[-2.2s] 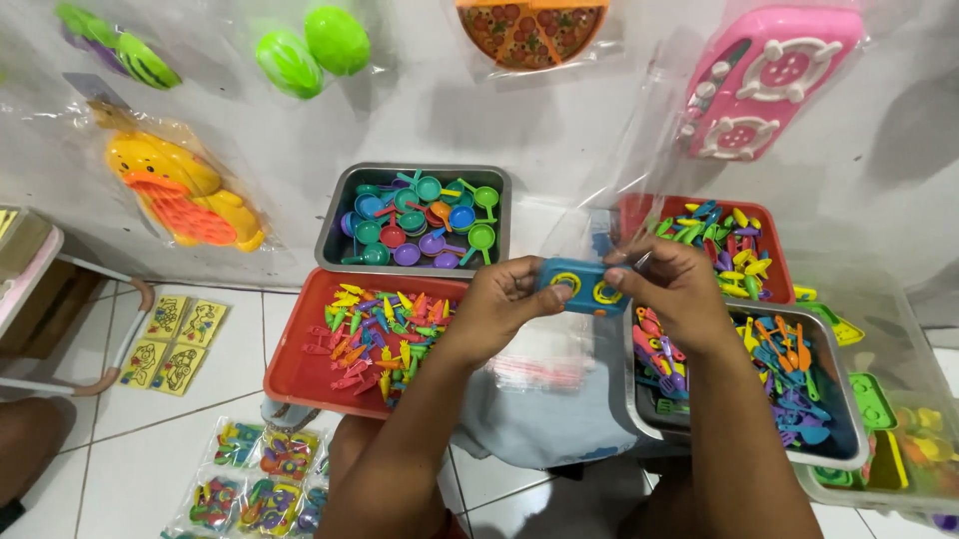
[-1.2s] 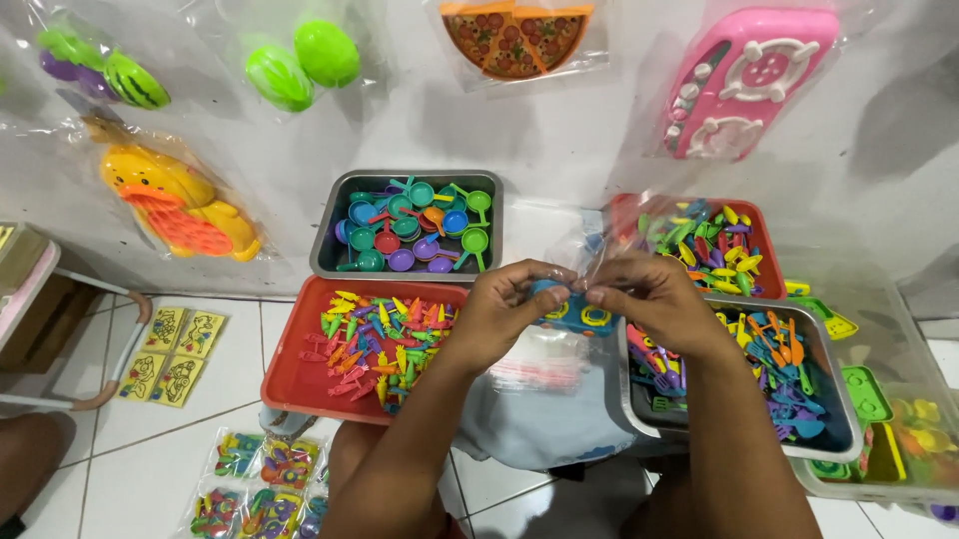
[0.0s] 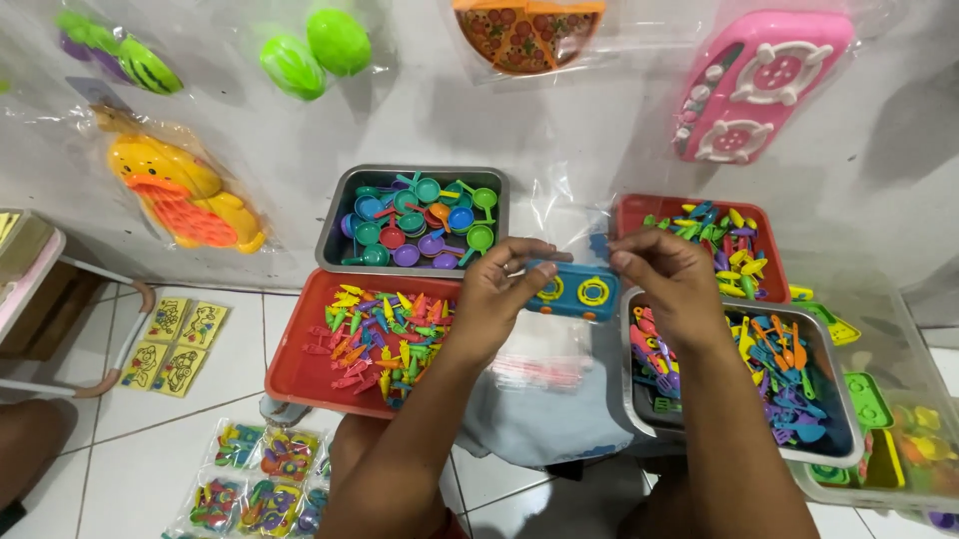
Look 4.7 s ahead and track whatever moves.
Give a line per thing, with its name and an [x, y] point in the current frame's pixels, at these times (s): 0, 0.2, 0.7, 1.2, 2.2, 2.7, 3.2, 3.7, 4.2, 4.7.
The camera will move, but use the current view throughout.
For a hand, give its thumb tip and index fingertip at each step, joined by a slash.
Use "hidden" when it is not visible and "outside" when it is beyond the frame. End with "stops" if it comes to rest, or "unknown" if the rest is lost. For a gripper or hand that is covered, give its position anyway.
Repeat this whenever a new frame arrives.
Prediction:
blue toy stove with yellow burners: [574, 290] [573, 297] [575, 321] [586, 313] [546, 325] [561, 330] [560, 326] [555, 325] [544, 322] [531, 319]
clear plastic bag: [574, 240] [577, 246] [614, 259] [582, 291] [546, 280] [566, 286] [566, 284] [562, 294] [554, 291] [539, 286]
purple toy utensil set: hidden hidden hidden hidden [684, 369] [684, 369] [684, 369] [684, 369] [676, 352] [683, 329]
left hand: [552, 268]/[552, 247] [561, 278]/[558, 256] [566, 305]/[568, 293] [567, 290]/[577, 272] [527, 252]/[533, 240] [525, 252]/[532, 240] [530, 254]/[538, 243] [552, 266]/[555, 256] [555, 262]/[560, 250] [534, 254]/[546, 241]
right hand: [616, 258]/[613, 249] [616, 259]/[614, 247] [650, 251]/[646, 237] [604, 277]/[597, 265] [702, 523]/[800, 536] unknown

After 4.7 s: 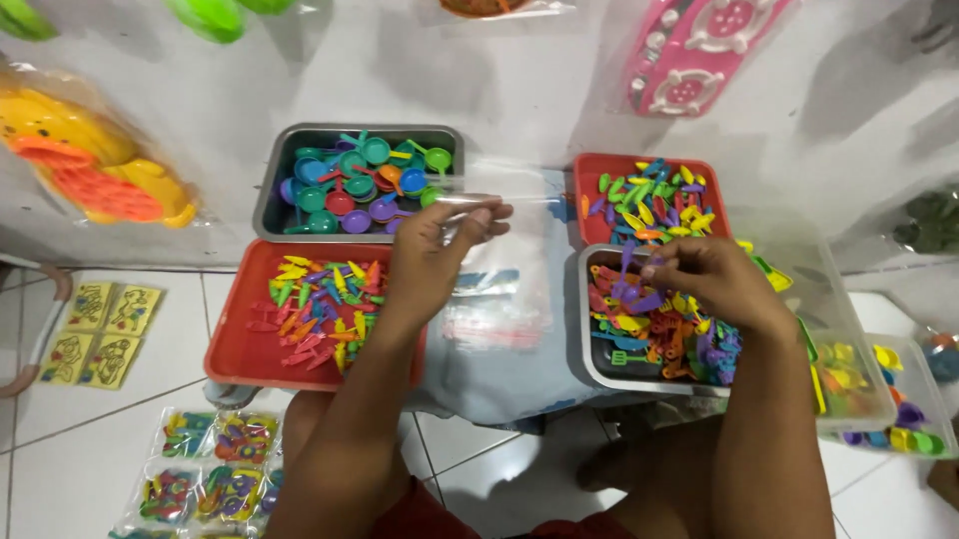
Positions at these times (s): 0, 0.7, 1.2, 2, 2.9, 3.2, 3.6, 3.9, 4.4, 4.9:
blue toy stove with yellow burners: [484, 281] [496, 276] [493, 284] hidden hidden hidden hidden hidden [464, 321] [467, 322]
clear plastic bag: [491, 247] [505, 242] [503, 245] [499, 279] [521, 261] [501, 271] [508, 265] [515, 268] [495, 273] [494, 274]
red toy utensil set: [602, 281] [602, 281] [636, 269] [531, 259] [593, 209] [563, 225] [579, 226] [581, 240] [568, 244] [558, 230]
left hand: [484, 213]/[497, 199] [482, 207]/[492, 194] [493, 212]/[501, 201] [511, 243]/[512, 221] [533, 276]/[530, 265] [524, 279]/[525, 259] [525, 268]/[529, 247] [526, 263]/[529, 232] [514, 256]/[520, 234] [512, 259]/[516, 233]
right hand: [654, 278]/[651, 272] [618, 326]/[626, 301] [666, 249]/[659, 243] [543, 238]/[539, 237] [599, 175]/[611, 165] [543, 211]/[547, 196] [579, 212]/[585, 201] [563, 231]/[567, 217] [541, 232]/[543, 222] [541, 215]/[549, 202]

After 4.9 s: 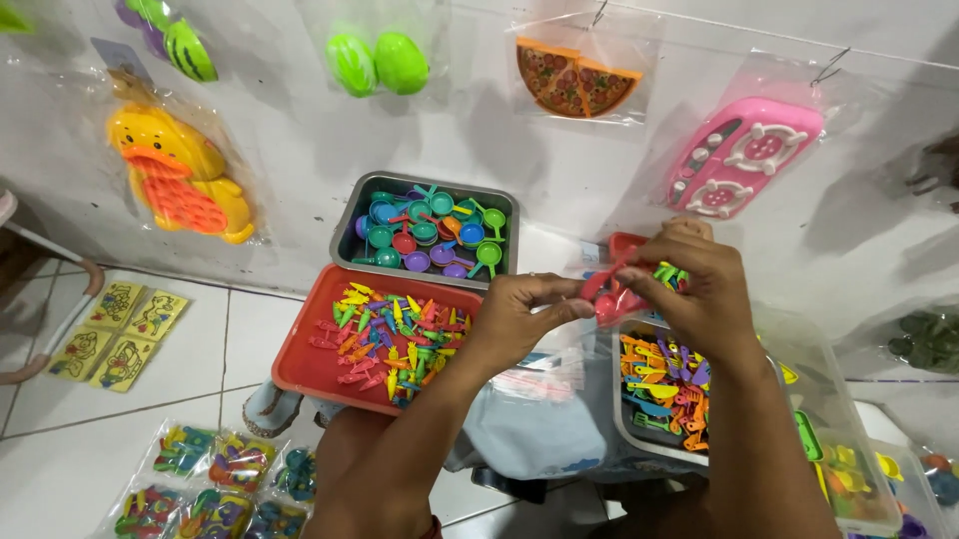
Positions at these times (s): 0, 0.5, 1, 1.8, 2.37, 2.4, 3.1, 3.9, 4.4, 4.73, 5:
blue toy stove with yellow burners: [536, 361] [532, 363] [531, 371] [539, 376] [539, 373] [538, 373] [538, 377] [569, 356] [565, 361] [571, 358] [563, 384]
clear plastic bag: [566, 322] [554, 323] [555, 332] [567, 346] [567, 344] [567, 343] [564, 344] [584, 324] [591, 313] [591, 311] [588, 326]
red toy utensil set: [608, 293] [590, 287] [592, 296] [591, 319] [591, 317] [594, 319] [585, 326] [593, 302] [602, 292] [597, 302] [599, 311]
left hand: [584, 311]/[588, 290] [573, 288]/[576, 277] [574, 296]/[578, 280] [582, 310]/[585, 296] [585, 306]/[590, 294] [585, 307]/[591, 293] [576, 300]/[586, 291] [595, 296]/[603, 279] [585, 309]/[591, 296] [584, 310]/[586, 297] [585, 317]/[590, 305]
right hand: [618, 277]/[624, 268] [614, 277]/[632, 223] [611, 294]/[612, 281] [601, 298]/[603, 282] [610, 296]/[614, 289] [616, 294]/[618, 287] [596, 309]/[594, 293] [591, 313]/[598, 300] [619, 297]/[624, 284] [618, 294]/[608, 287] [608, 300]/[612, 282]

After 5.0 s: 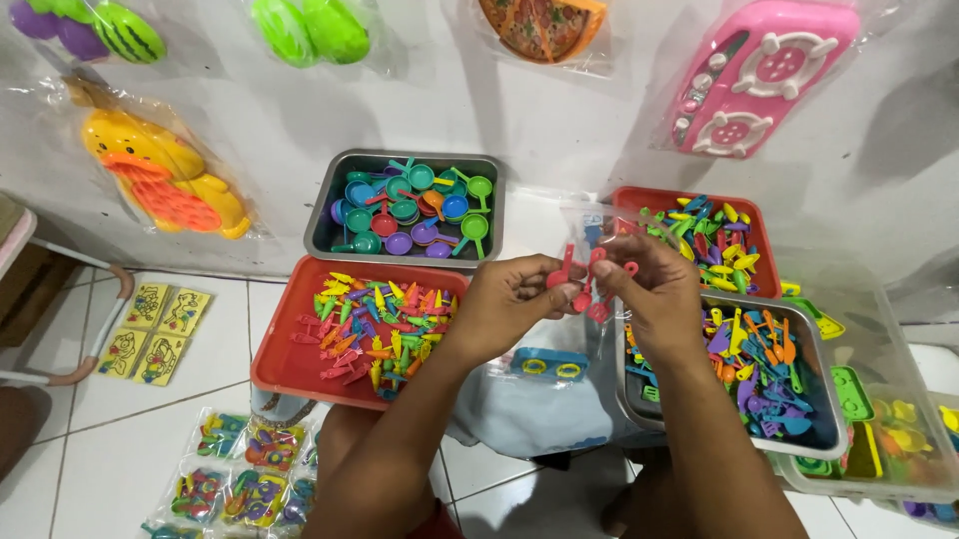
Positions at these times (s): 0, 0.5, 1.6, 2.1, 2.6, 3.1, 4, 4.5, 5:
blue toy stove with yellow burners: [550, 365] [547, 362] [548, 346] [549, 347] [561, 352] [546, 343] [562, 353] stops
clear plastic bag: [575, 299] [575, 299] [574, 293] [577, 290] [574, 290] [575, 283] [595, 272] [622, 252] [628, 255]
red toy utensil set: [587, 281] [586, 288] [580, 289] [579, 287] [574, 288] [575, 288] [598, 280] [600, 263] [599, 290]
left hand: [569, 291]/[576, 276] [573, 283]/[580, 276] [564, 276]/[573, 263] [563, 270]/[571, 257] [554, 269]/[561, 256] [571, 291]/[566, 237] [579, 325]/[587, 306] [590, 322]/[597, 304] [586, 332]/[589, 302]
right hand: [597, 269]/[602, 247] [599, 262]/[601, 252] [594, 265]/[597, 251] [615, 261]/[610, 238] [579, 278]/[582, 252] [594, 269]/[594, 255] [650, 248]/[655, 242] [641, 249]/[613, 236] [676, 226]/[632, 231]

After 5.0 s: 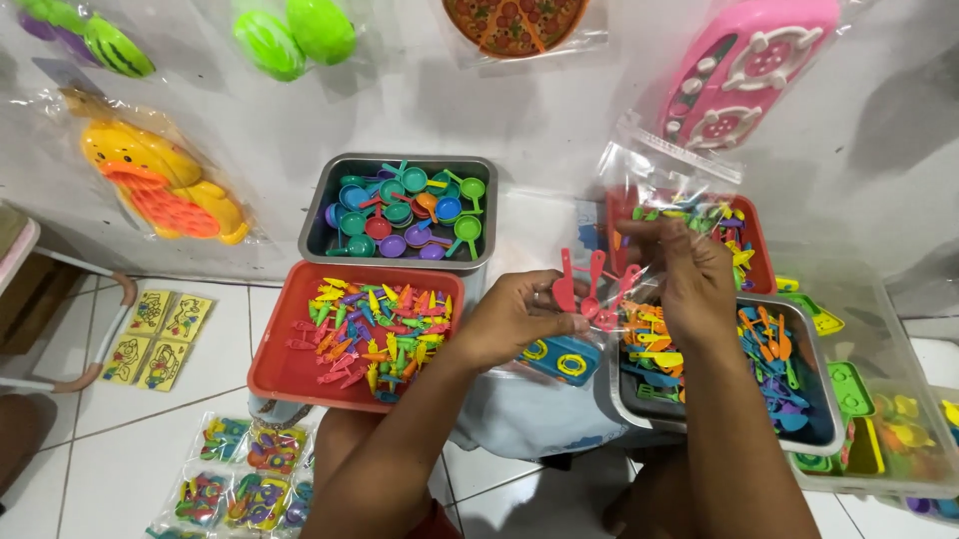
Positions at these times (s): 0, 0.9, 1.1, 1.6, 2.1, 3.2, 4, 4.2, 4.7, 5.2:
blue toy stove with yellow burners: [557, 356] [562, 331] [560, 334] [561, 337] [558, 335] [560, 342] [558, 346] [556, 346] [559, 344] [564, 328]
clear plastic bag: [622, 252] [601, 268] [601, 268] [582, 274] [579, 278] [586, 286] [575, 286] [576, 285] [587, 290] [592, 290]
red toy utensil set: [593, 287] [585, 267] [583, 271] [579, 289] [577, 287] [572, 298] [575, 316] [573, 321] [572, 327] [572, 319]
left hand: [581, 330]/[584, 300] [562, 332]/[574, 285] [566, 325]/[574, 285] [568, 325]/[574, 300] [565, 332]/[569, 302] [575, 335]/[572, 300] [568, 316]/[576, 304] [569, 318]/[578, 305] [569, 322]/[575, 301] [566, 335]/[568, 312]
right hand: [670, 222]/[626, 227] [634, 246]/[631, 235] [628, 253]/[629, 239] [630, 256]/[624, 241] [600, 283]/[597, 259] [580, 283]/[585, 276] [587, 283]/[587, 285] [588, 278]/[590, 286] [570, 299]/[569, 289] [572, 295]/[573, 280]

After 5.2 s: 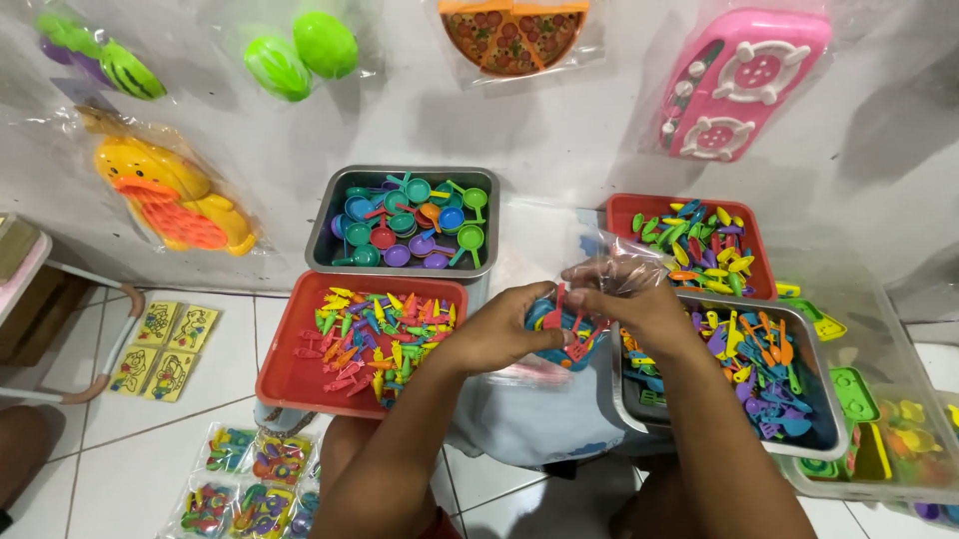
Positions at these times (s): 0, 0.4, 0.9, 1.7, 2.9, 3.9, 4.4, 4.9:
blue toy stove with yellow burners: [565, 334] [564, 341] [563, 332] [579, 331] [498, 358] [546, 338] [530, 345] hidden
clear plastic bag: [592, 296] [590, 301] [589, 287] [600, 294] [511, 307] [548, 302] [531, 307] hidden
red toy utensil set: [572, 325] [570, 332] [568, 317] [576, 328] [500, 363] [552, 344] [534, 355] hidden
left hand: [566, 340]/[568, 318] [565, 348]/[572, 324] [558, 335]/[565, 309] [578, 326]/[582, 304] [498, 265]/[522, 245] [519, 268]/[527, 240] [459, 261]/[469, 248] unknown
right hand: [572, 301]/[573, 286] [569, 302]/[564, 290] [584, 290]/[585, 273] [625, 271]/[609, 260] [531, 353]/[519, 335] [576, 315]/[577, 302] [728, 378]/[733, 350] outside

